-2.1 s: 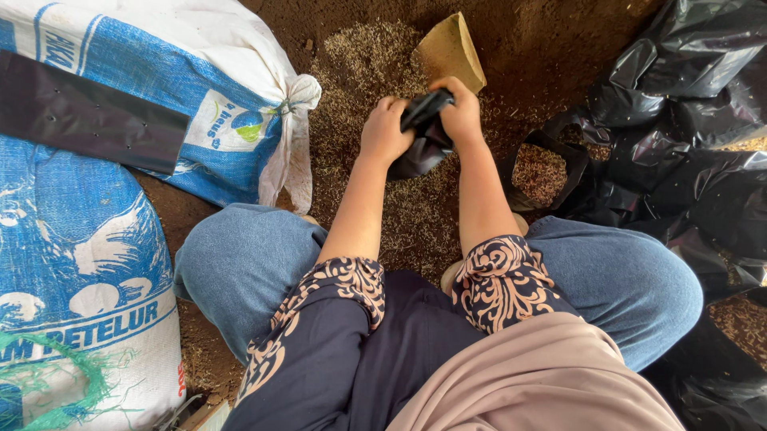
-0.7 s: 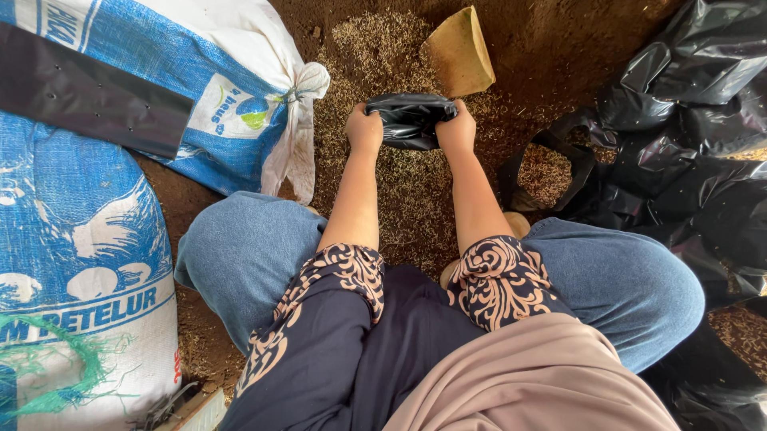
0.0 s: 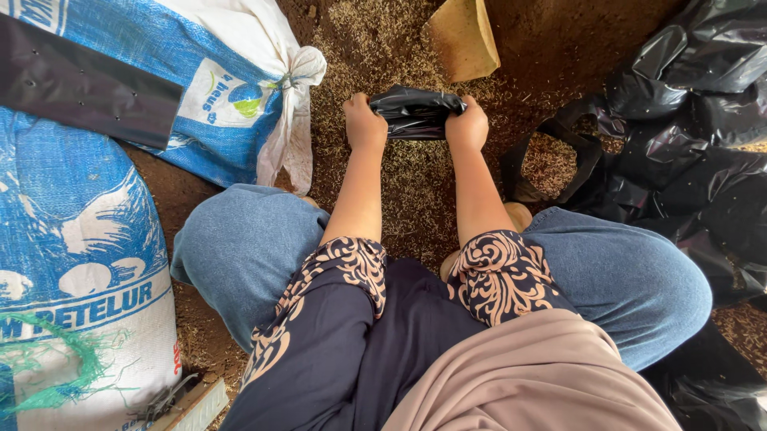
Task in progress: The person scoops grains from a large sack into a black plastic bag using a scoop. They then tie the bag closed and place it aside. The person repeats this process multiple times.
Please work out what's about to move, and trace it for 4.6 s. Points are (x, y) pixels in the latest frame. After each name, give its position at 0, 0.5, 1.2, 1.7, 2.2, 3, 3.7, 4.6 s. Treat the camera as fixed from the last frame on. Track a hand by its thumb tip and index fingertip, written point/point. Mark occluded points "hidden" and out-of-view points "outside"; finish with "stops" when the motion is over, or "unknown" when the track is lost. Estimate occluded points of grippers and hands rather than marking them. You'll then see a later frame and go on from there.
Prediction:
black plastic planting bag: (416, 113) (402, 105) (399, 90) (360, 77) (353, 81) (353, 81) (353, 81) (363, 82)
tan plastic scoop: (465, 38) (465, 38) (465, 38) (465, 38) (467, 51) (455, 82) (463, 86) (455, 76)
left hand: (378, 118)/(365, 103) (371, 124)/(356, 105) (373, 116)/(356, 92) (353, 107)/(336, 108) (378, 123)/(352, 114) (395, 113)/(371, 120) (444, 96)/(424, 93) (352, 106)/(332, 96)
right hand: (454, 113)/(460, 104) (435, 89)/(457, 70) (389, 118)/(401, 89) (435, 40)/(428, 29) (492, 58)/(501, 24) (486, 98)/(486, 74) (468, 95)/(483, 92) (466, 74)/(476, 82)

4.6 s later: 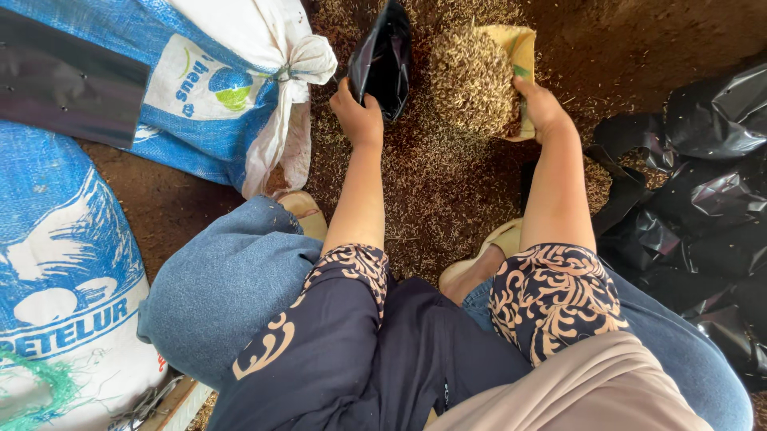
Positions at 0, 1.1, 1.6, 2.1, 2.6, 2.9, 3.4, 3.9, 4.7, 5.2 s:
black plastic planting bag: (382, 63) (388, 127) (385, 125) (390, 129) (422, 97) (441, 108) (428, 101) (432, 102) (431, 100) (447, 81)
tan plastic scoop: (501, 81) (429, 108) (452, 75) (534, 94) stops
left hand: (367, 95)/(343, 78) (371, 141)/(368, 142) (351, 138)/(350, 145) (368, 128)/(353, 126) (377, 94)/(373, 97) (393, 104)/(387, 111) (393, 90)/(375, 95) (374, 77)/(375, 85) (406, 132)/(388, 116) (423, 113)/(392, 107)
right hand: (515, 80)/(522, 84) (410, 122)/(463, 102) (439, 87)/(503, 53) (428, 123)/(434, 126) (469, 90)/(470, 88) (476, 106)/(493, 91) (480, 87)/(507, 89) (462, 84)/(473, 71) (471, 148)/(474, 146) (440, 123)/(467, 117)

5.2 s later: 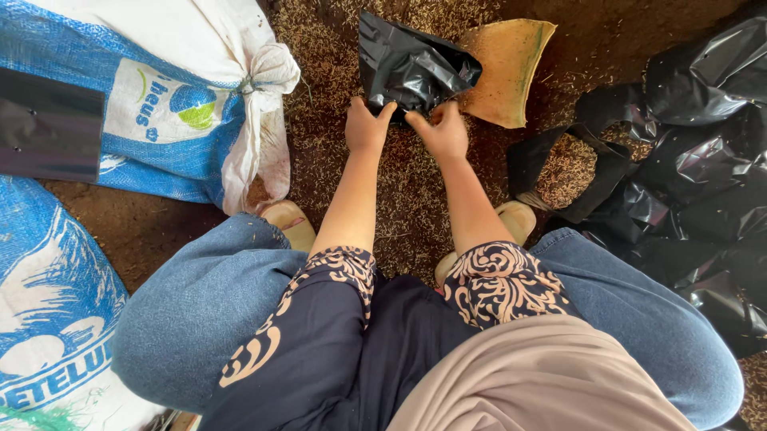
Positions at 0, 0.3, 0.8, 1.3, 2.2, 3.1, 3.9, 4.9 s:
black plastic planting bag: (413, 68) (419, 76) (421, 79) (420, 82) (417, 84) (433, 84) (439, 73) (436, 72)
left hand: (394, 104)/(363, 102) (390, 119)/(375, 112) (378, 121)/(369, 117) (396, 87)/(393, 71) (383, 85)/(382, 86) (390, 122)/(391, 109) (402, 90)/(392, 89) (402, 97)/(390, 111)
right hand: (413, 112)/(440, 103) (422, 116)/(432, 121) (428, 129)/(440, 123) (469, 73)/(462, 66) (459, 62)/(466, 55) (449, 84)/(469, 91) (418, 83)/(410, 78) (414, 101)/(413, 108)

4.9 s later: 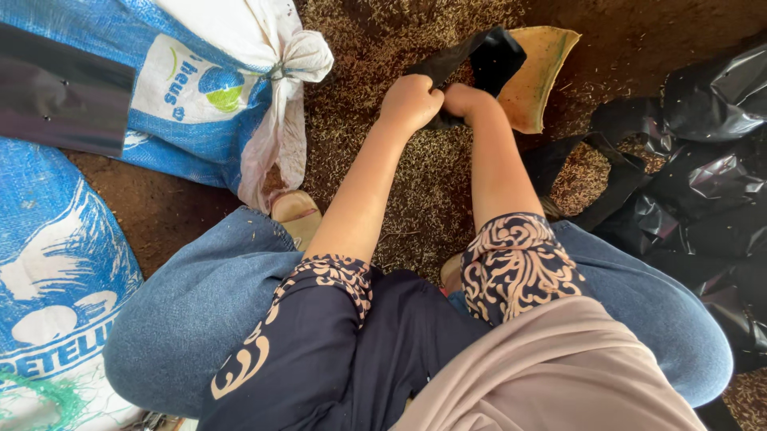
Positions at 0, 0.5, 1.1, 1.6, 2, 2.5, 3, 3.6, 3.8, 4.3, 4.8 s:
black plastic planting bag: (470, 72) (481, 72) (463, 84) (436, 96) (449, 86) (432, 94) (447, 89) (448, 94) (438, 96) (402, 99) (365, 96)
left hand: (435, 94)/(422, 106) (444, 88)/(430, 88) (445, 43)/(439, 44) (447, 144)/(426, 157) (426, 77)/(412, 62) (451, 114)/(453, 111) (412, 58)/(407, 63) (414, 56)/(405, 59) (424, 63)/(408, 58) (363, 67)/(350, 75) (350, 75)/(335, 75)
right hand: (443, 99)/(440, 106) (442, 94)/(444, 97) (500, 91)/(509, 99) (456, 42)/(458, 36) (455, 94)/(445, 95) (429, 102)/(424, 95) (431, 96)/(419, 87) (420, 101)/(416, 88) (464, 76)/(478, 66) (455, 86)/(461, 93) (390, 64)/(401, 51)

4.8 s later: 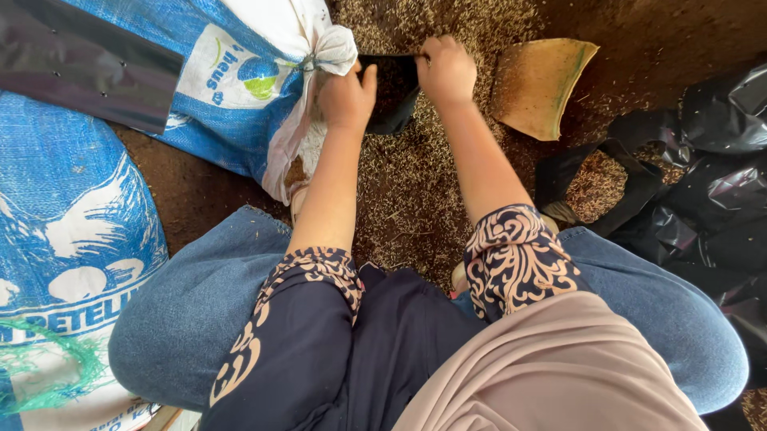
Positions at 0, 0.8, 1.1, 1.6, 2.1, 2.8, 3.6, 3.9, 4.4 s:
black plastic planting bag: (388, 92) (379, 87) (379, 87) (379, 87) (379, 87) (379, 87) (354, 103) (349, 98) (342, 101)
tan plastic scoop: (542, 86) (515, 31) (471, 43) (547, 87) (509, 115) (506, 110) (429, 79) (403, 78) (373, 53)
left hand: (376, 69)/(361, 69) (438, 140)/(397, 137) (440, 135)/(402, 128) (441, 132)/(402, 124) (456, 121)/(423, 114) (468, 112)/(457, 81) (346, 118)/(341, 125) (346, 121)/(337, 117) (352, 121)/(343, 121)
right hand: (415, 61)/(426, 49) (542, 40)/(555, 5) (513, 62)/(503, 17) (566, 107)/(595, 68) (527, 132)/(538, 110) (520, 113)/(521, 130) (445, 83)/(450, 99) (407, 82)/(435, 85) (360, 68)/(416, 40)

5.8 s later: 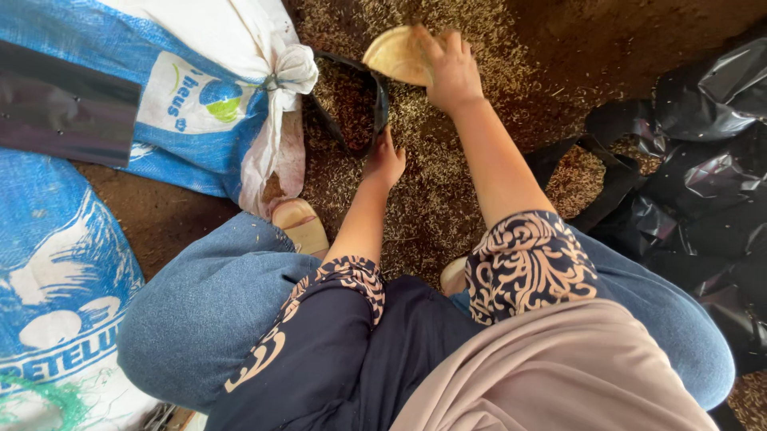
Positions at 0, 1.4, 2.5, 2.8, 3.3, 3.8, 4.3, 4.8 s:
black plastic planting bag: (349, 103) (349, 103) (342, 116) (344, 107) (346, 102) (364, 102) (407, 100) (407, 99)
tan plastic scoop: (401, 56) (472, 135) (388, 84) (350, 85) (491, 73) (484, 102) stops
left hand: (401, 147)/(384, 121) (450, 127)/(427, 108) (320, 123)/(308, 120) (322, 123)/(316, 125) (322, 120)/(312, 126) (339, 116)/(333, 120) (364, 110)/(355, 114) (370, 96)/(364, 105)
right hand: (447, 82)/(424, 24) (455, 148)/(490, 149) (401, 103)/(431, 76) (369, 117)/(407, 58) (482, 75)/(544, 74) (396, 107)/(400, 115) (451, 91)/(458, 96) (410, 105)/(403, 73)

